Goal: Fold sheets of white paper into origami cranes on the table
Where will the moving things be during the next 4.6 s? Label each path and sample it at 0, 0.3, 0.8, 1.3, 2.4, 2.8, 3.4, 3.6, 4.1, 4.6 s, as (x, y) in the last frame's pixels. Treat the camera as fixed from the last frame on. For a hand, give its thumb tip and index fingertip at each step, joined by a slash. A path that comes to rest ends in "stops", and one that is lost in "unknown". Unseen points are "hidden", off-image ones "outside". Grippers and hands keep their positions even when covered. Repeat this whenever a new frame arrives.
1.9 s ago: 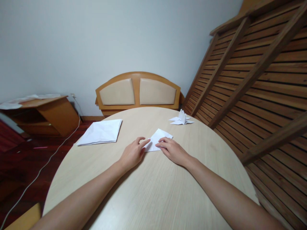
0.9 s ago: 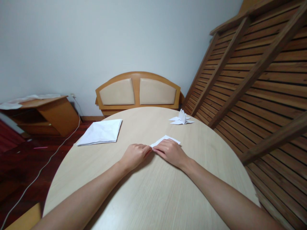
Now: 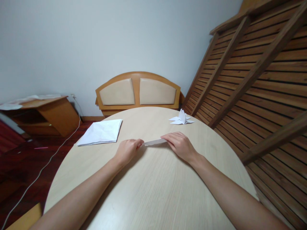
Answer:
partly folded white origami paper: (156, 142) (153, 145) (158, 144) (157, 150) (155, 154) (152, 155) (153, 154) (153, 153) (152, 152) (150, 149)
left hand: (140, 144)/(142, 144) (149, 149)/(151, 144) (147, 143)/(149, 145) (147, 150)/(150, 145) (149, 156)/(152, 145) (148, 154)/(152, 145) (151, 158)/(153, 145) (151, 158)/(152, 145) (151, 157)/(151, 142) (148, 154)/(147, 140)
right hand: (166, 140)/(160, 139) (160, 145)/(155, 143) (166, 136)/(169, 126) (162, 145)/(163, 130) (164, 152)/(154, 150) (154, 167)/(149, 150) (148, 165)/(149, 145) (150, 166)/(150, 144) (152, 168)/(150, 145) (159, 167)/(155, 147)

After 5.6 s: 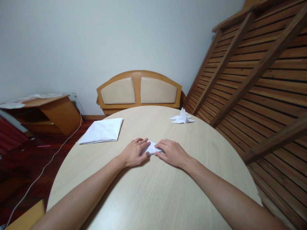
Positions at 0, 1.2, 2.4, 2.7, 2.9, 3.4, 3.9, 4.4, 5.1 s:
partly folded white origami paper: (152, 148) (154, 144) (157, 152) (156, 151) (155, 149) (155, 148) (156, 150) (153, 144) (157, 152)
left hand: (148, 153)/(151, 143) (148, 146)/(148, 133) (151, 160)/(157, 151) (149, 160)/(156, 152) (149, 157)/(154, 153) (150, 157)/(153, 155) (150, 154)/(154, 153) (149, 149)/(152, 146) (151, 154)/(152, 153)
right hand: (155, 153)/(155, 149) (161, 141)/(157, 139) (161, 150)/(155, 143) (161, 149)/(156, 145) (158, 159)/(155, 153) (159, 155)/(157, 155) (160, 151)/(159, 153) (155, 157)/(150, 149) (161, 150)/(160, 150)

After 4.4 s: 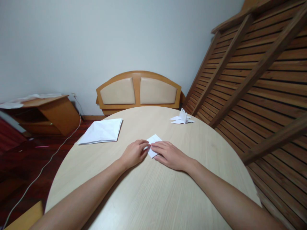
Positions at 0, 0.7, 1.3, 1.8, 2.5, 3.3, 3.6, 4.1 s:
partly folded white origami paper: (153, 144) (157, 153) (156, 154) (157, 154) (156, 158) stops
left hand: (149, 150)/(152, 147) (151, 154)/(152, 154) (147, 156)/(154, 158) (153, 164)/(155, 158) (150, 171)/(160, 153) (151, 165)/(160, 154) (151, 165)/(159, 154) (151, 165)/(159, 151)
right hand: (155, 158)/(149, 150) (161, 151)/(160, 151) (166, 148)/(157, 148) (166, 152)/(160, 151) (159, 153)/(159, 150) (155, 165)/(151, 142) (156, 159)/(153, 143) (159, 148)/(155, 146)

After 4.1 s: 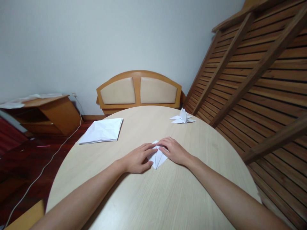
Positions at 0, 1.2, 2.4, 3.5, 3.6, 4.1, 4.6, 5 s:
left hand: (152, 164)/(159, 150) (147, 157)/(154, 145) (150, 149)/(150, 149) (149, 145)/(150, 146) (149, 146)/(150, 147) (150, 147)/(151, 147) (150, 147)/(151, 147) (148, 146)/(147, 146)
right hand: (159, 147)/(155, 145) (163, 152)/(159, 151) (161, 145)/(164, 149) (159, 149)/(158, 144) (160, 149)/(158, 144) (161, 149)/(160, 146) (161, 148)/(159, 146) (154, 154)/(155, 148)

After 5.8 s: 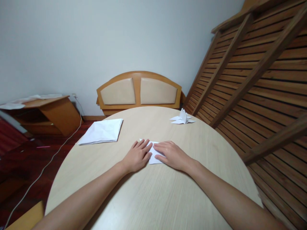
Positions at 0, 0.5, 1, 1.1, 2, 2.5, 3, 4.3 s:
partly folded white origami paper: (154, 153) (154, 151) (156, 146) (157, 144) (159, 150) (157, 148) stops
left hand: (151, 153)/(153, 145) (148, 152)/(152, 144) (149, 148)/(149, 150) (149, 146)/(148, 149) (152, 159)/(158, 149) (151, 158)/(155, 151) (152, 162)/(154, 153) (151, 154)/(153, 152)
right hand: (155, 158)/(150, 149) (155, 162)/(150, 149) (160, 144)/(160, 148) (161, 142)/(160, 144) (163, 139)/(162, 138) (166, 152)/(162, 146) (162, 154)/(159, 154) (161, 154)/(156, 153)

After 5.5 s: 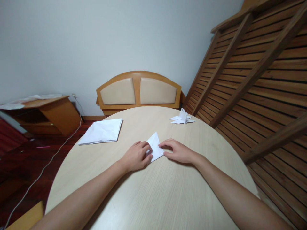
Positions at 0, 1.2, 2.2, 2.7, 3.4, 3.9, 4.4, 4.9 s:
partly folded white origami paper: (154, 148) (158, 150) (157, 151) (157, 152) (158, 153) (158, 152) (159, 155) (158, 157)
left hand: (152, 156)/(153, 153) (152, 162)/(159, 152) (155, 159)/(159, 146) (152, 158)/(155, 144) (149, 158)/(155, 144) (152, 155)/(153, 156) (150, 150)/(151, 151) (149, 151)/(149, 147)
right hand: (165, 153)/(158, 147) (161, 148)/(160, 148) (157, 157)/(154, 143) (160, 154)/(155, 143) (164, 154)/(156, 145) (163, 152)/(156, 150) (163, 151)/(159, 150) (161, 149)/(163, 150)

